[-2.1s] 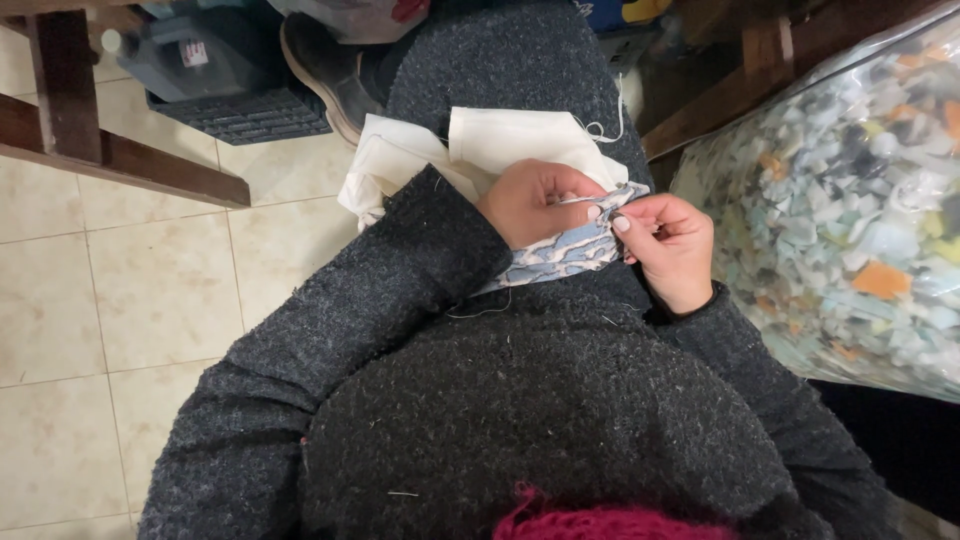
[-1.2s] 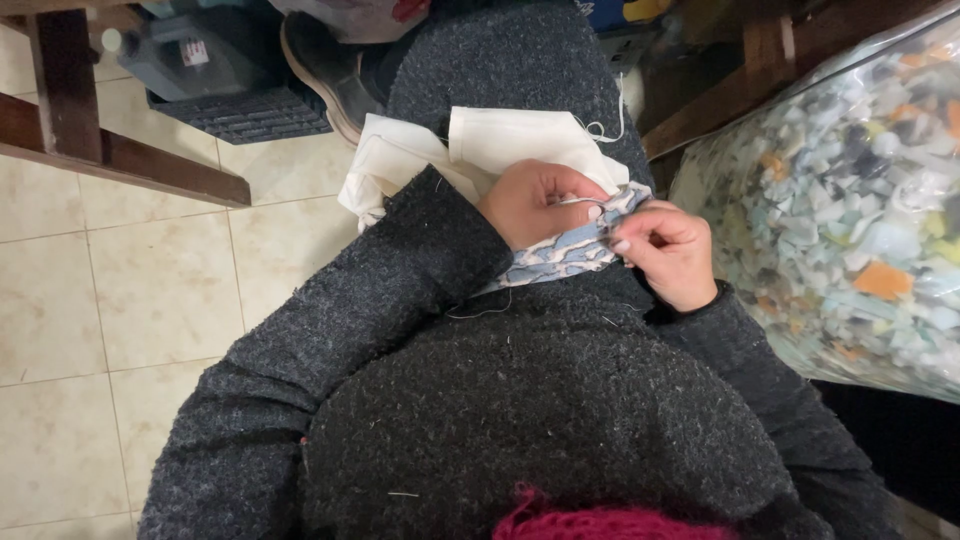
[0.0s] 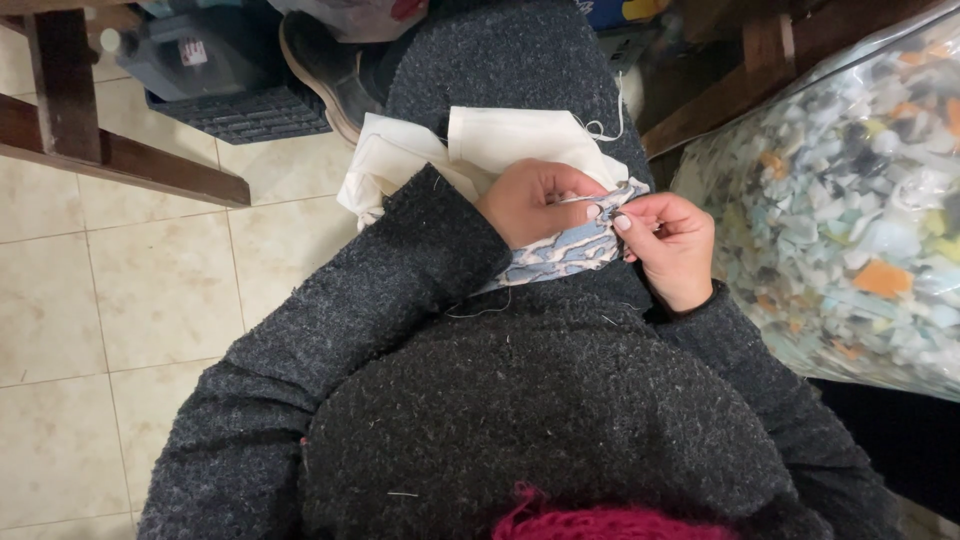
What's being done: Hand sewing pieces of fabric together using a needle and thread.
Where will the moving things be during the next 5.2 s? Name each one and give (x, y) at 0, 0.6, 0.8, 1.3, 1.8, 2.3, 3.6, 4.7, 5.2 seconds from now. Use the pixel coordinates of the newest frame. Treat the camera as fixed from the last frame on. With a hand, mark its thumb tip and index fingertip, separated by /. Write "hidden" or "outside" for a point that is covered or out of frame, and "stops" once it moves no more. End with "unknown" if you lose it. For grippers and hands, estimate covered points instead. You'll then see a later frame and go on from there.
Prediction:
sewing needle with thread: (612, 213) (612, 216) (608, 244) (616, 214) (613, 212) (615, 214) (595, 263) (596, 233) (658, 165)
left hand: (591, 213)/(610, 207) (589, 214)/(607, 205) (585, 215)/(605, 204) (587, 215)/(609, 203) (590, 213)/(611, 206) (585, 214)/(610, 204) (585, 215)/(607, 203) (585, 193)/(593, 196) (579, 220)/(623, 199)
right hand: (622, 218)/(623, 212) (622, 220)/(621, 213) (613, 251)/(614, 245) (625, 219)/(626, 214) (623, 217)/(623, 210) (624, 220)/(625, 212) (604, 268)/(605, 259) (608, 240)/(609, 230) (675, 180)/(668, 167)

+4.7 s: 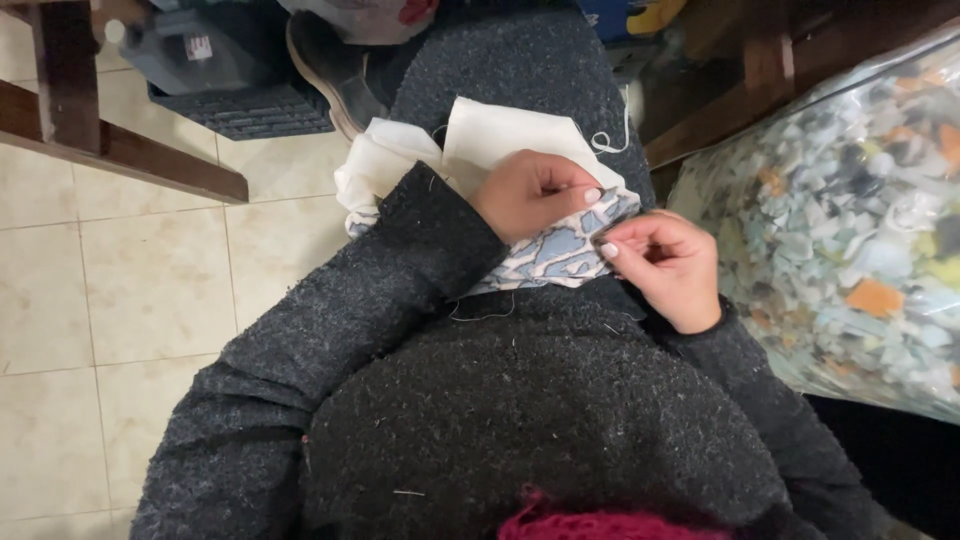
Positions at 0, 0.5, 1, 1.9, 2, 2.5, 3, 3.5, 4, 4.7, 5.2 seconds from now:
sewing needle with thread: (598, 239) (661, 174) (646, 182) (618, 211) (612, 212) (613, 218) (610, 216) (608, 215) (596, 266) (609, 218) (609, 217)
left hand: (590, 199)/(597, 202) (583, 225)/(627, 205) (584, 228)/(605, 202) (599, 200)/(607, 206) (598, 197)/(605, 201) (596, 196)/(601, 202) (594, 195)/(598, 206) stops
right hand: (610, 245)/(612, 235) (677, 189)/(670, 176) (646, 199)/(647, 194) (631, 216)/(628, 208) (624, 216)/(624, 210) (617, 227)/(622, 219) (614, 226)/(619, 218) (613, 226)/(618, 214) (605, 272)/(603, 259) (614, 227)/(619, 218) (615, 225)/(618, 215)

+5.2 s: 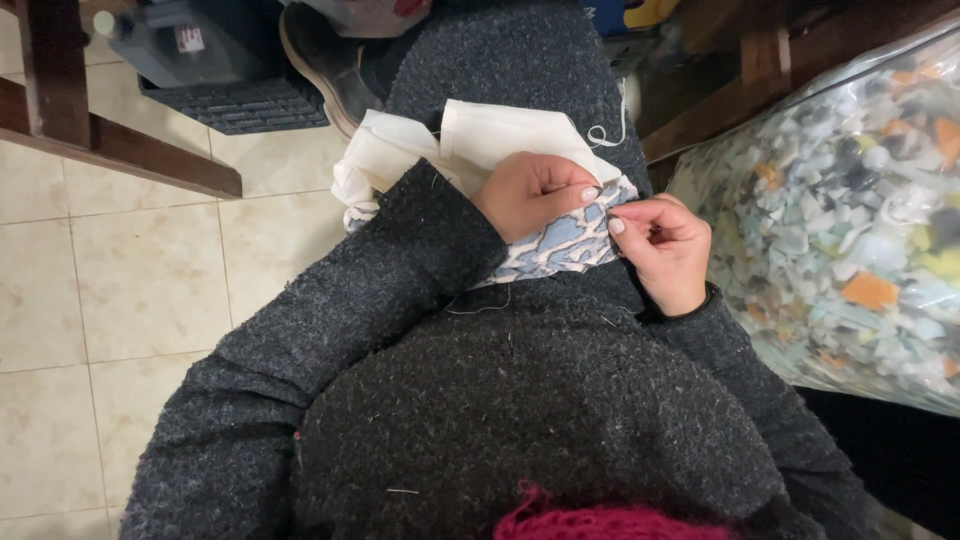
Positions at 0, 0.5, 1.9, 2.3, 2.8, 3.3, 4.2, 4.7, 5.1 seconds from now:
sewing needle with thread: (607, 214) (598, 226) (608, 222) (609, 222) (607, 220) (621, 248) (612, 225) stops
left hand: (586, 195)/(597, 196) (586, 196)/(598, 196) (591, 203)/(597, 210) (592, 203)/(597, 209) (592, 202)/(599, 208) (591, 204)/(599, 206) (591, 211)/(601, 213) stops
right hand: (614, 222)/(616, 213) (607, 236)/(608, 224) (615, 230)/(618, 222) (617, 229)/(619, 221) (614, 230)/(614, 218) (632, 256)/(631, 245) (620, 235)/(622, 224) stops

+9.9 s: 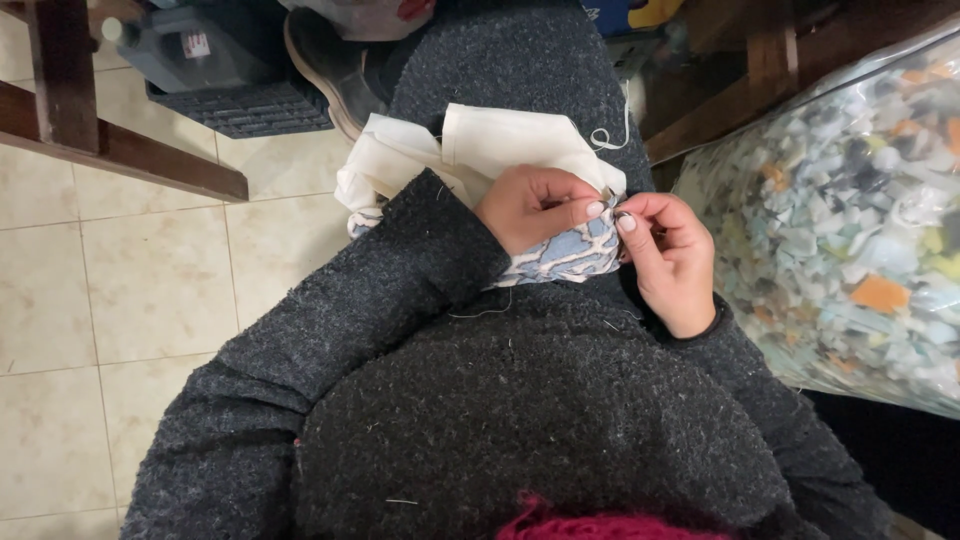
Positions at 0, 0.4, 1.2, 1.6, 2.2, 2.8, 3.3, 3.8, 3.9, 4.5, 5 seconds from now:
sewing needle with thread: (617, 208) (619, 219) (605, 237) (624, 241) (598, 235) (610, 222) stops
right hand: (624, 221)/(623, 209) (629, 229)/(627, 218) (609, 245)/(615, 231) (637, 249)/(635, 234) (608, 246)/(611, 231) (619, 228)/(626, 217) (615, 235)/(621, 222) stops

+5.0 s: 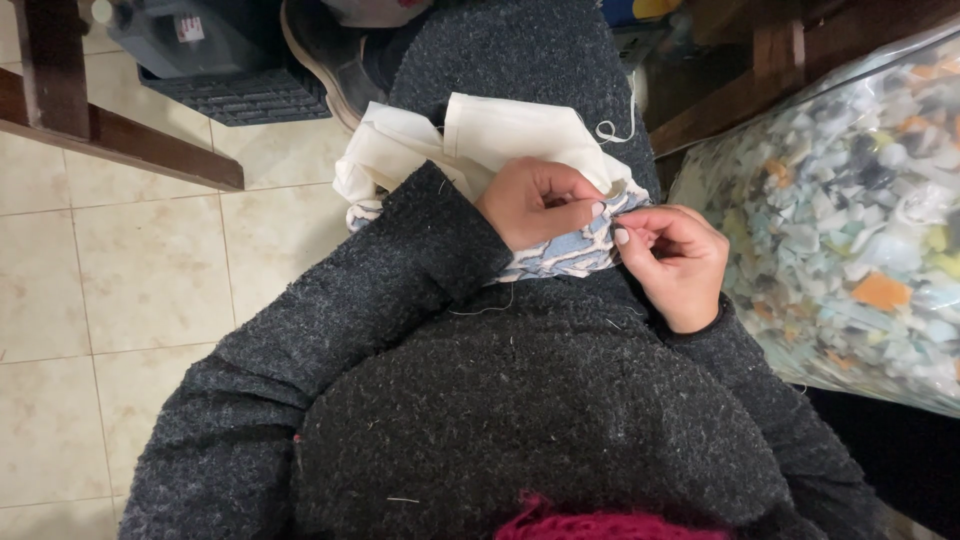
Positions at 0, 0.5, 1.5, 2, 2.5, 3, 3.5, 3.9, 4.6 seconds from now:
sewing needle with thread: (614, 222) (613, 221) (611, 220) (613, 221) (613, 221) (614, 227) (615, 225) (611, 224) (601, 329)
right hand: (621, 231)/(626, 218) (621, 230)/(627, 217) (620, 229)/(626, 218) (619, 231)/(626, 219) (620, 229)/(626, 219) (621, 236)/(628, 224) (622, 236)/(628, 223) (619, 234)/(623, 222) (620, 333)/(617, 323)

